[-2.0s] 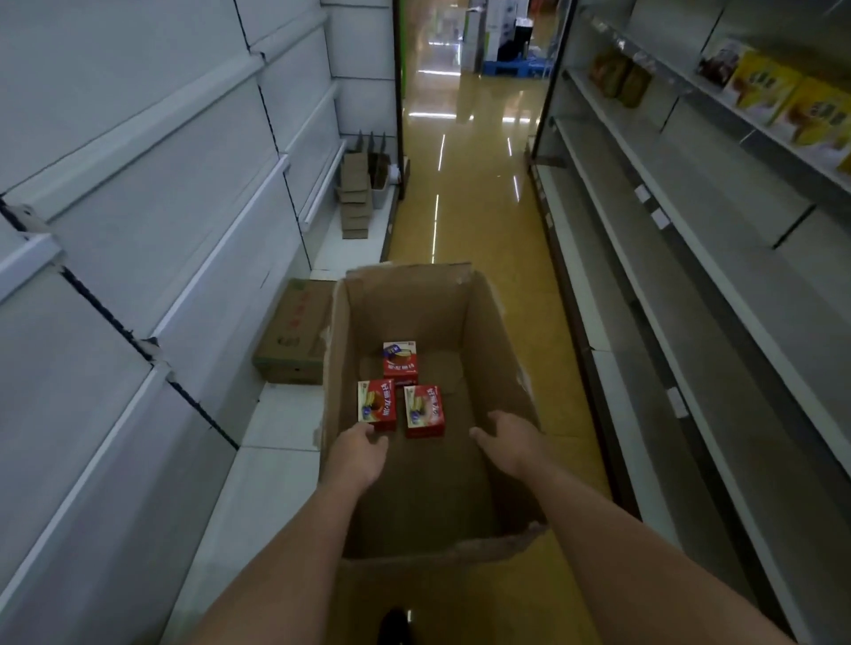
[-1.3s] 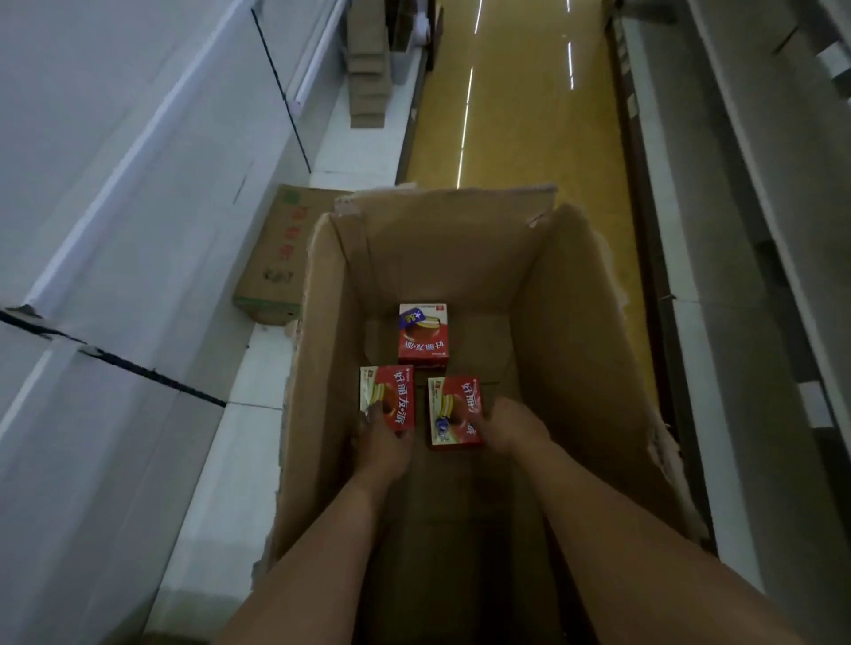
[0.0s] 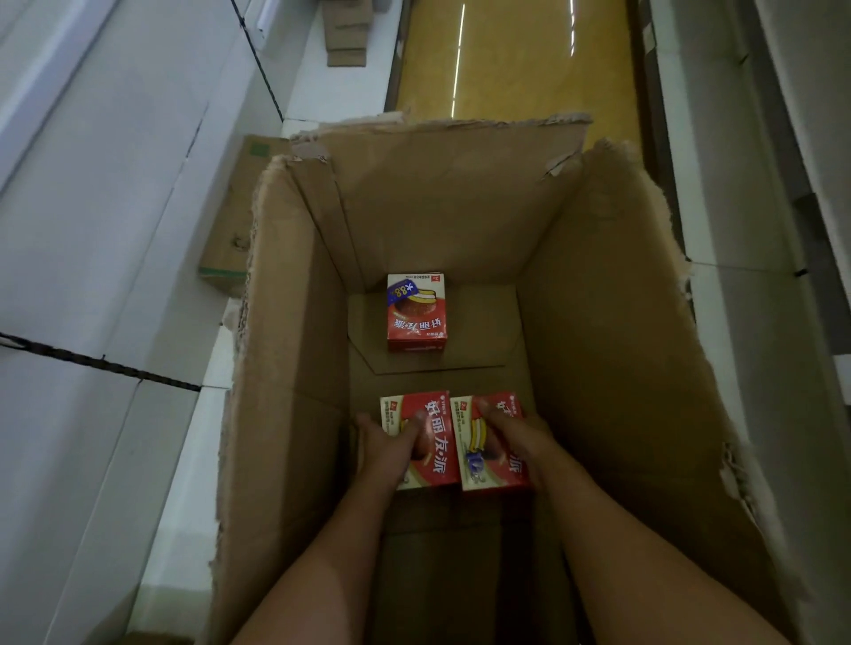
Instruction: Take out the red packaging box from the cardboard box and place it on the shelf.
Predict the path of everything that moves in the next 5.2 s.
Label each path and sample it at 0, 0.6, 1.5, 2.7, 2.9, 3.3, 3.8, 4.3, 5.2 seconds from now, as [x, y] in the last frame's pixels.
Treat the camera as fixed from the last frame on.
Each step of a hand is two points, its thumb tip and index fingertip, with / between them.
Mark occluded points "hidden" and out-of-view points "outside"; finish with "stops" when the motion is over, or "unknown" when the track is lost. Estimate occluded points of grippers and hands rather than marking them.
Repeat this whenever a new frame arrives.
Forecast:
small red Choco Pie box: [420, 439] [399, 424] outside hidden hidden hidden hidden hidden hidden
small red Choco Pie box: [491, 442] [511, 428] hidden hidden hidden hidden hidden hidden hidden
left hand: [426, 409]/[371, 411] [414, 427]/[353, 401] outside unknown
right hand: [478, 410]/[486, 423] [567, 378]/[549, 396] unknown

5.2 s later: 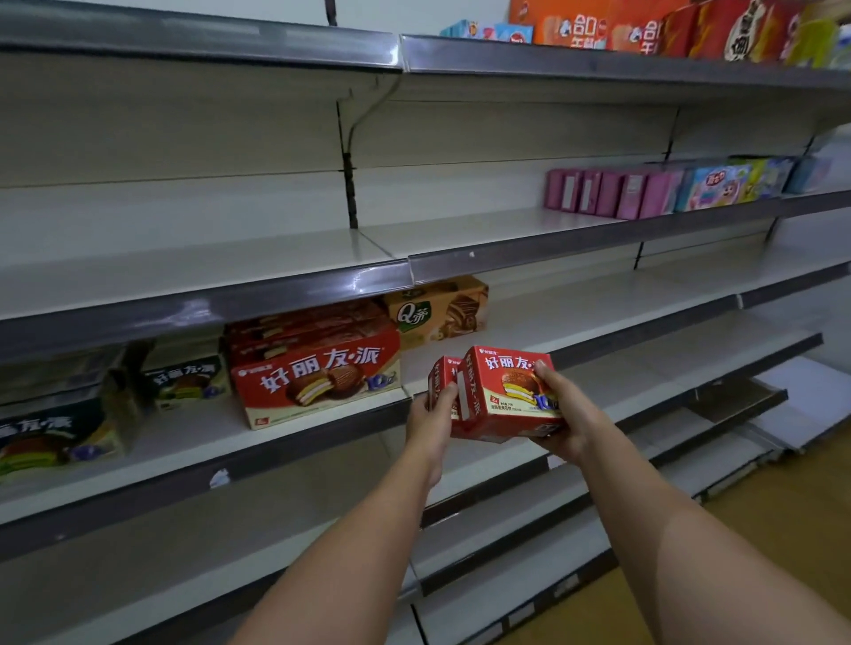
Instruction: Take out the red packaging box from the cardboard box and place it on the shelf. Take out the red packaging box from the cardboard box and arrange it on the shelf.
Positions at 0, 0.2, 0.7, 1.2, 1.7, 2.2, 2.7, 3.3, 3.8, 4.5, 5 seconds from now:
small red Choco Pie box: [447, 390] [474, 371] [522, 339] [526, 322] [525, 314] [530, 297] [537, 291] [512, 281] stops
small red Choco Pie box: [508, 392] [536, 367] [588, 329] [580, 311] [577, 306] [560, 318] [552, 317] [512, 306] [511, 301] stops
left hand: [451, 383]/[449, 395] [483, 365]/[486, 381] [530, 338]/[524, 345] [536, 318]/[522, 321] [531, 318]/[516, 311] [527, 303]/[527, 299] [564, 331]/[534, 313] [502, 311]/[487, 312] [508, 317]/[500, 315] [505, 346]/[486, 347] [464, 586]/[449, 599]
right hand: [526, 366]/[516, 392] [553, 336]/[541, 361] [607, 307]/[600, 326] [593, 290]/[587, 307] [586, 286]/[578, 298] [571, 318]/[559, 307] [562, 327]/[543, 311] [525, 319]/[515, 301] [524, 305]/[522, 300] [540, 316]/[532, 324] [485, 440]/[464, 438]

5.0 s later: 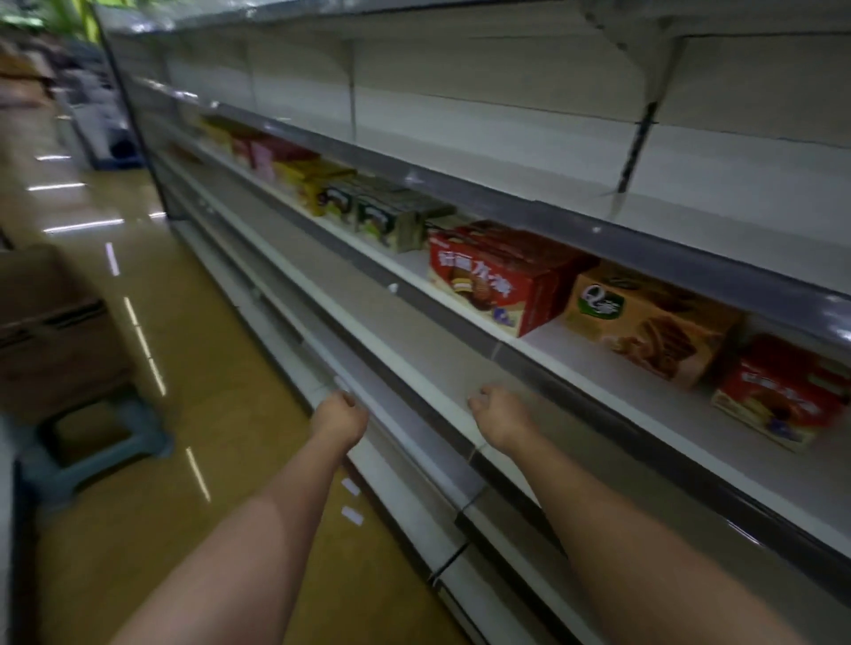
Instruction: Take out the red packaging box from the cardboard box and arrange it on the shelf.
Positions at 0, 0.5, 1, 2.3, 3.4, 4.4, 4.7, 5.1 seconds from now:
small red Choco Pie box with blue sticker: hidden [24, 325] [24, 325] [24, 325] [28, 324] [17, 281] [10, 240] [32, 214]
left hand: [359, 409]/[355, 408] [85, 430]/[65, 430] [3, 407]/outside outside [19, 327]/[4, 339] [13, 277]/[9, 291] [7, 233]/[5, 252] [16, 205]/[24, 215]
right hand: [471, 388]/[482, 388] [226, 375]/[254, 386] [123, 351]/[154, 356] [24, 254]/[48, 261] [37, 314]/[54, 320] [20, 271]/[33, 275] [16, 228]/[24, 233] [44, 195]/[51, 206]

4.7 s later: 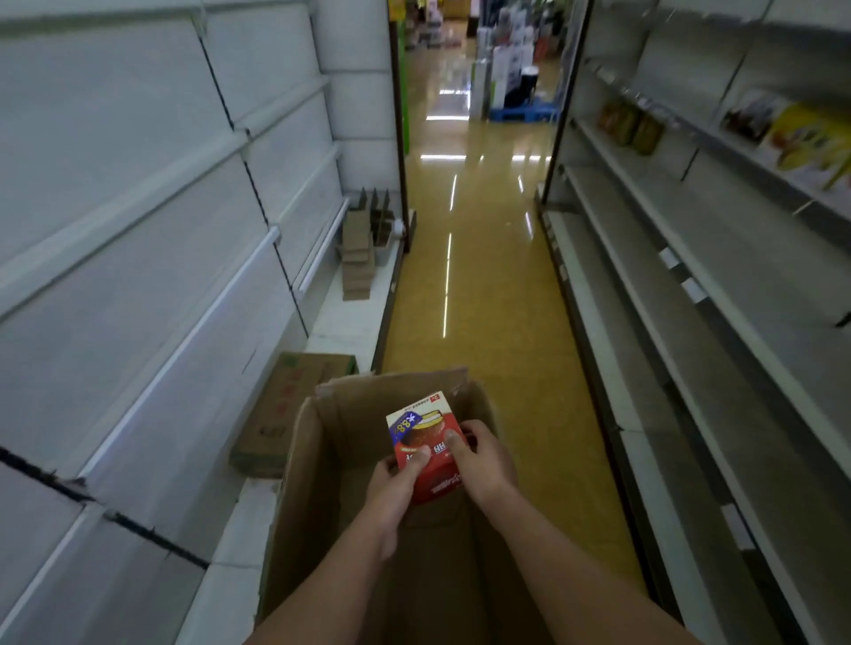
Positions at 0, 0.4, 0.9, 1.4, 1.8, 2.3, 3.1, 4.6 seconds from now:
small red Choco Pie box with blue sticker: [428, 446] [511, 488] outside hidden hidden hidden hidden hidden
left hand: [431, 447]/[411, 456] [486, 448]/[484, 450] [634, 599]/[628, 644] unknown
right hand: [448, 429]/[452, 424] [565, 453]/[558, 466] outside unknown

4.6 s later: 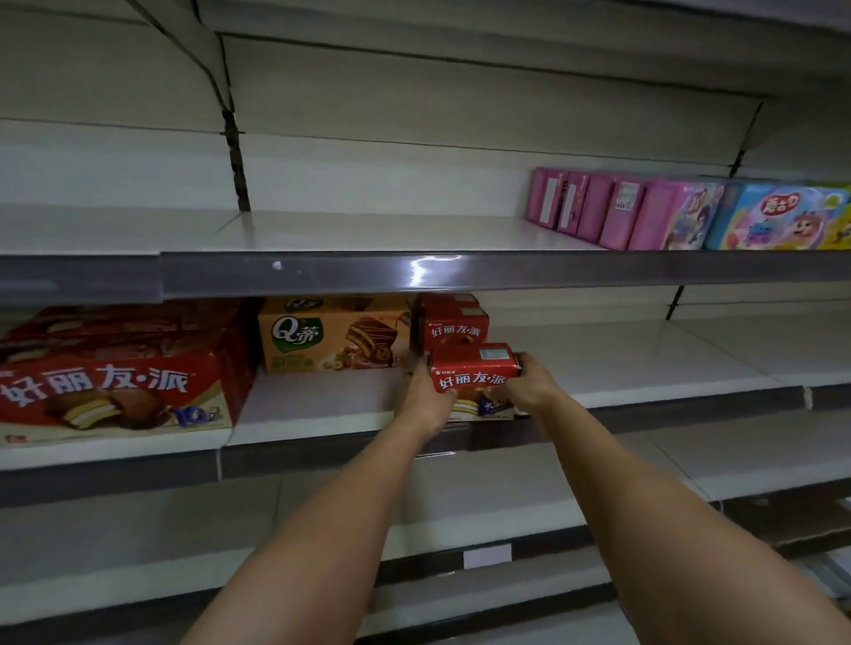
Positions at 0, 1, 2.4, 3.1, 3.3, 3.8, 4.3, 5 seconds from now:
small red Choco Pie box with blue sticker: [475, 383] [459, 355] [470, 355] stops
left hand: [460, 385]/[445, 351] [445, 373]/[431, 338] [301, 367]/[266, 346] [325, 369]/[291, 340] [325, 377]/[306, 355] [193, 423]/[193, 397] [27, 424]/outside [57, 402]/[34, 364]
right hand: [482, 394]/[497, 364] [473, 353]/[476, 340] [371, 359]/[366, 348] [350, 349]/[359, 340] [373, 362]/[374, 357] [304, 401]/[322, 374] [181, 410]/[207, 374] [183, 387]/[230, 360]

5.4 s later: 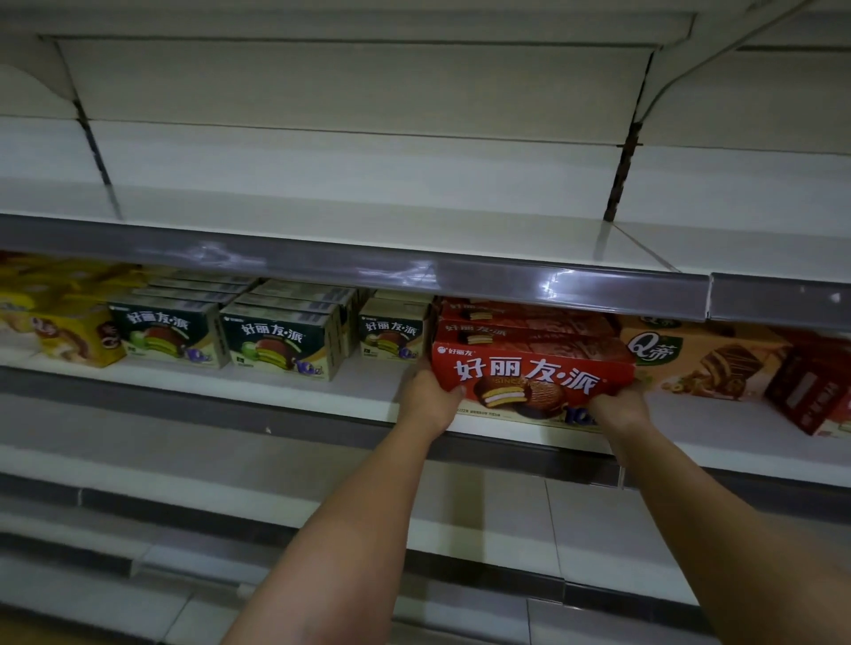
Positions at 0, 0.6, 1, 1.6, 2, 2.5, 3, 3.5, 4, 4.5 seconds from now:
left hand: [463, 388]/[439, 361] [361, 433]/[336, 412] [266, 430]/[247, 415] [209, 359]/[202, 339] [240, 336]/[228, 319] [266, 342]/[241, 320] [264, 342]/[246, 316] [254, 340]/[235, 321] [133, 320]/[113, 301] [137, 330]/[132, 289]
right hand: [578, 399]/[606, 375] [562, 423]/[576, 413] [477, 402]/[485, 387] [315, 351]/[336, 355] [309, 338]/[336, 297] [313, 336]/[341, 301] [320, 337]/[342, 302] [317, 337]/[342, 303] [202, 306]/[220, 283] [213, 322]/[229, 291]

